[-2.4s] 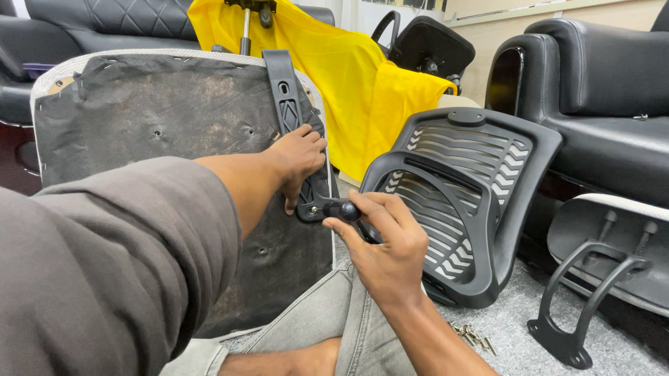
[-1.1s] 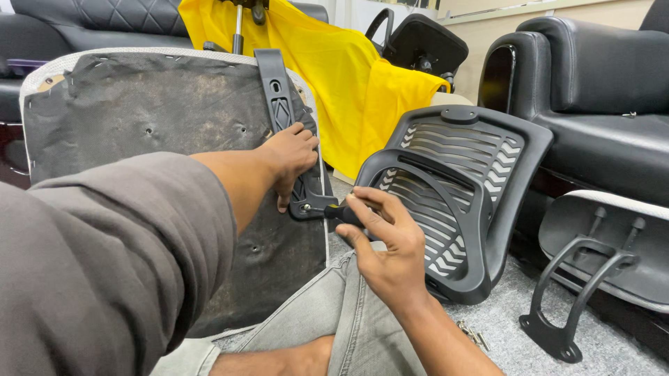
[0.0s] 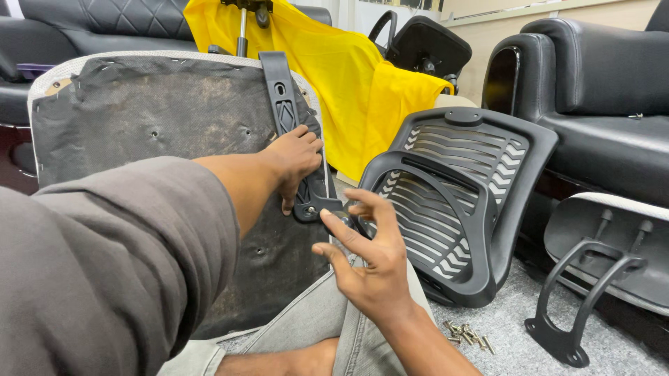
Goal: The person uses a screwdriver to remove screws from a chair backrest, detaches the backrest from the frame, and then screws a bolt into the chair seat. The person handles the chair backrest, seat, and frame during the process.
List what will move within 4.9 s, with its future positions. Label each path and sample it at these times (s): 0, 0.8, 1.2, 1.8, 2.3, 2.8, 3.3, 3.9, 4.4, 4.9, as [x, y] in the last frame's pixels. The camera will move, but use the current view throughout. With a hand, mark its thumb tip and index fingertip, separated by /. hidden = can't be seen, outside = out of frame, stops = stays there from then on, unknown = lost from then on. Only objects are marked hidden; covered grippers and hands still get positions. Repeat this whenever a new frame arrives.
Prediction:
black-handled screwdriver: [341, 218] [330, 222] [329, 216] [333, 225] [331, 221] [343, 200] [394, 186] [384, 252] [391, 251] hidden
brass-coloured screw: [310, 210] [310, 210] [308, 210] [310, 210] [307, 212] [306, 206] [313, 195] [313, 195] [313, 195] [315, 200]
left hand: [279, 213]/[301, 165] [280, 213]/[300, 166] [278, 214]/[299, 167] [279, 213]/[299, 165] [279, 216]/[299, 170] [276, 204]/[290, 176] [303, 217]/[320, 182] [317, 220]/[326, 185] [307, 172]/[311, 187] [311, 178]/[315, 187]
right hand: [325, 244]/[324, 214] [329, 240]/[331, 204] [329, 237]/[331, 204] [322, 248]/[309, 216] [328, 240]/[310, 208] [357, 202]/[372, 171] [431, 169]/[447, 155] [337, 217]/[335, 195] [339, 213]/[335, 200] [328, 205]/[330, 190]

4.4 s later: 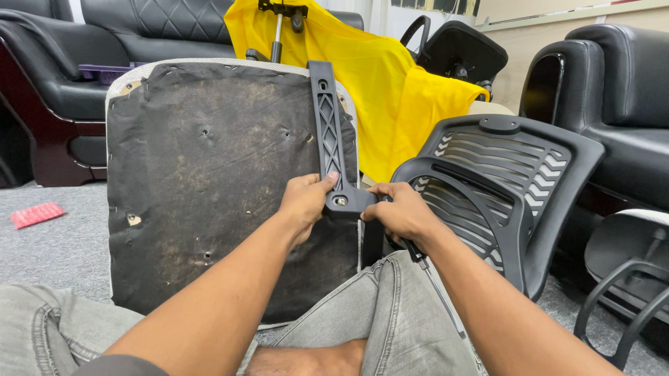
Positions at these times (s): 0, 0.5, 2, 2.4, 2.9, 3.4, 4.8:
black-handled screwdriver: [417, 256] hidden [502, 316] [520, 368] [463, 287] [394, 252] [412, 231]
black plastic armrest frame: [331, 144] [333, 145] [330, 151] [328, 155] [334, 150] [348, 135] [408, 139]
left hand: [334, 174]/[338, 189] [338, 180]/[341, 188] [334, 184]/[335, 184] [332, 184]/[335, 188] [339, 190]/[339, 189] [352, 211]/[338, 211] [282, 83]/[263, 29]
right hand: [366, 216]/[361, 202] [355, 207]/[357, 192] [443, 262]/[445, 262] [472, 321]/[471, 318] [401, 223]/[406, 224] [341, 185]/[363, 174] [385, 169]/[392, 179]

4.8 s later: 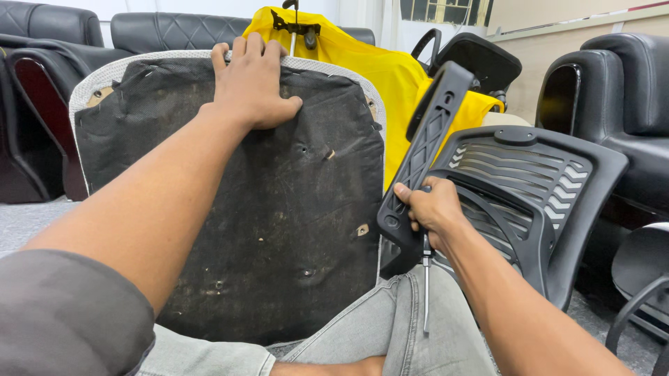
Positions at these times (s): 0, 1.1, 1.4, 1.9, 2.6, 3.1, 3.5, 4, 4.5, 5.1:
black-handled screwdriver: [426, 251] [473, 272] [487, 295] [516, 346] [483, 271] [462, 227] [477, 242] [487, 281] [550, 318] outside
black plastic armrest frame: [420, 157] [432, 200] [436, 203] [442, 202] stops
chair seat cushion with black underside: [235, 204] [229, 203] [230, 203] [229, 203] [249, 254] [248, 253] [251, 253] [243, 260] stops
left hand: [294, 104]/[277, 53] [291, 118]/[272, 52] [290, 118]/[272, 53] [294, 123]/[274, 52] [290, 335]/[280, 290] [293, 341]/[280, 290] [316, 314]/[301, 276] [414, 252]/[401, 239] [468, 281]/[464, 274] [511, 310]/[506, 296]
right hand: [397, 187]/[405, 197] [418, 226]/[441, 221] [456, 235]/[476, 223] [466, 249]/[495, 216] [446, 248]/[452, 219] [443, 210]/[466, 199] [497, 202]/[510, 216] [527, 255]/[520, 267] [562, 303]/[560, 316] [517, 367]/[518, 375]

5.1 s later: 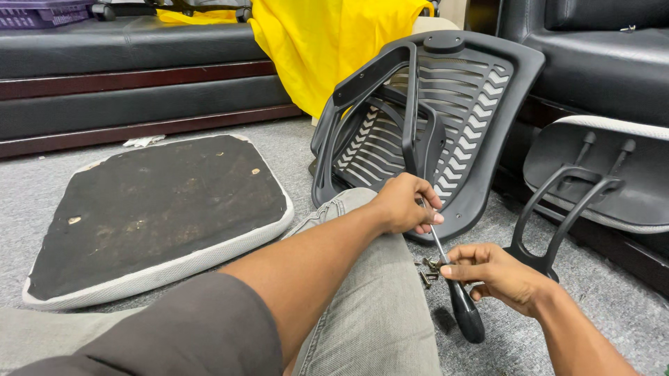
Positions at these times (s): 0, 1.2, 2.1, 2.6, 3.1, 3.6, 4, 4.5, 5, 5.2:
black-handled screwdriver: [454, 282] [486, 281] [503, 299] [472, 289] [472, 289] hidden hidden hidden hidden hidden
chair seat cushion with black underside: [159, 212] [159, 212] [159, 212] [159, 212] [159, 212] [159, 212] [159, 212] [175, 200] [182, 200] [186, 202]
left hand: [438, 219]/[435, 207] [434, 218]/[426, 211] [433, 218]/[427, 211] [434, 217]/[427, 211] [390, 187]/[386, 173] [260, 195]/[257, 186] [183, 193]/[180, 186] [115, 223]/[78, 219] [121, 239]/[76, 237] [125, 243]/[75, 242]
right hand: [443, 267]/[444, 274] [481, 271]/[487, 263] [491, 284]/[497, 283] [471, 252]/[479, 250] [418, 186]/[416, 189] [327, 184]/[327, 185] [283, 175]/[284, 178] [280, 208]/[293, 193] [276, 217]/[293, 194] [279, 220]/[294, 195]

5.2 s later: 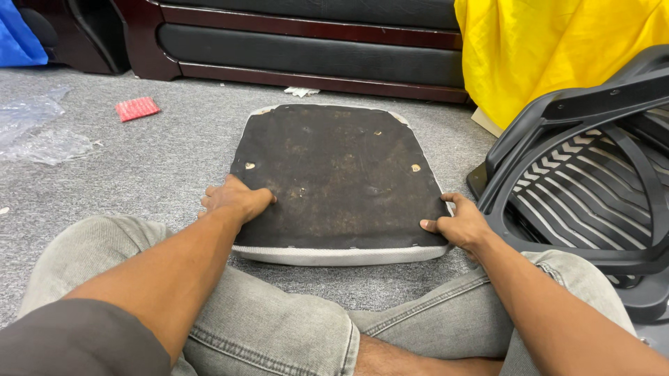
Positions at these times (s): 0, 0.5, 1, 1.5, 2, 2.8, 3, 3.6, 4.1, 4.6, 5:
chair seat cushion with black underside: [337, 178] [338, 194] [336, 189] [331, 197] stops
brass-coloured bolt: hidden hidden hidden hidden hidden hidden hidden [648, 321] [658, 295] [653, 287] [659, 284]
left hand: [273, 201]/[231, 185] [273, 208]/[221, 196] [310, 200]/[281, 180] [441, 195]/[437, 176] [585, 222]/[586, 205] outside outside/[666, 272] [645, 300]/[654, 279] [642, 300]/[653, 290] [646, 299]/[648, 288] [660, 295]/[651, 286]
right hand: [423, 224]/[442, 197] [434, 240]/[450, 223] [436, 227]/[456, 193] [517, 212]/[523, 194] [632, 256]/[638, 241] [656, 351]/[645, 338] [636, 350]/[633, 338] outside/[659, 320] outside outside outside

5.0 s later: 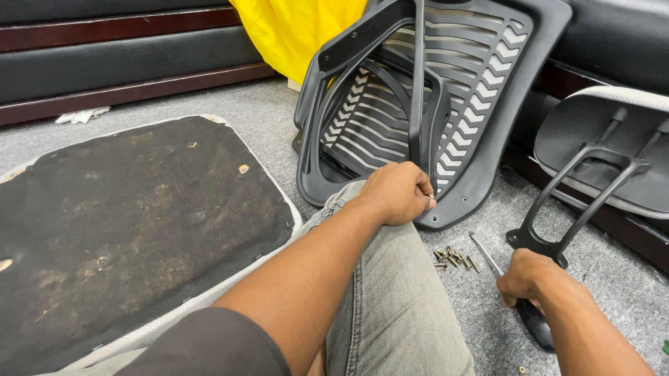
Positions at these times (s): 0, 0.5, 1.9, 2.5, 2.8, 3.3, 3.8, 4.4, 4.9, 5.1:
black-handled screwdriver: [514, 295] [514, 294] [472, 193] [324, 160] [258, 178] [247, 150] [214, 150] [175, 146] [165, 152] [158, 154]
brass-coloured bolt: [431, 196] [431, 201] hidden hidden [200, 211] [187, 207] [190, 209] [192, 209] stops
left hand: [432, 206]/[428, 200] [430, 210]/[427, 204] [355, 165]/[367, 158] [251, 200]/[265, 191] [204, 216]/[200, 206] [189, 210]/[185, 201] [189, 215]/[189, 202] [190, 215]/[192, 203] [199, 216]/[193, 208] [199, 215]/[194, 208]
right hand: [507, 300]/[517, 291] [505, 300]/[518, 297] [463, 203]/[488, 186] [326, 182]/[336, 154] [265, 195]/[273, 177] [245, 134]/[264, 109] [216, 148]/[211, 85] [182, 140]/[169, 75] [177, 145]/[142, 83] [172, 146]/[132, 89]

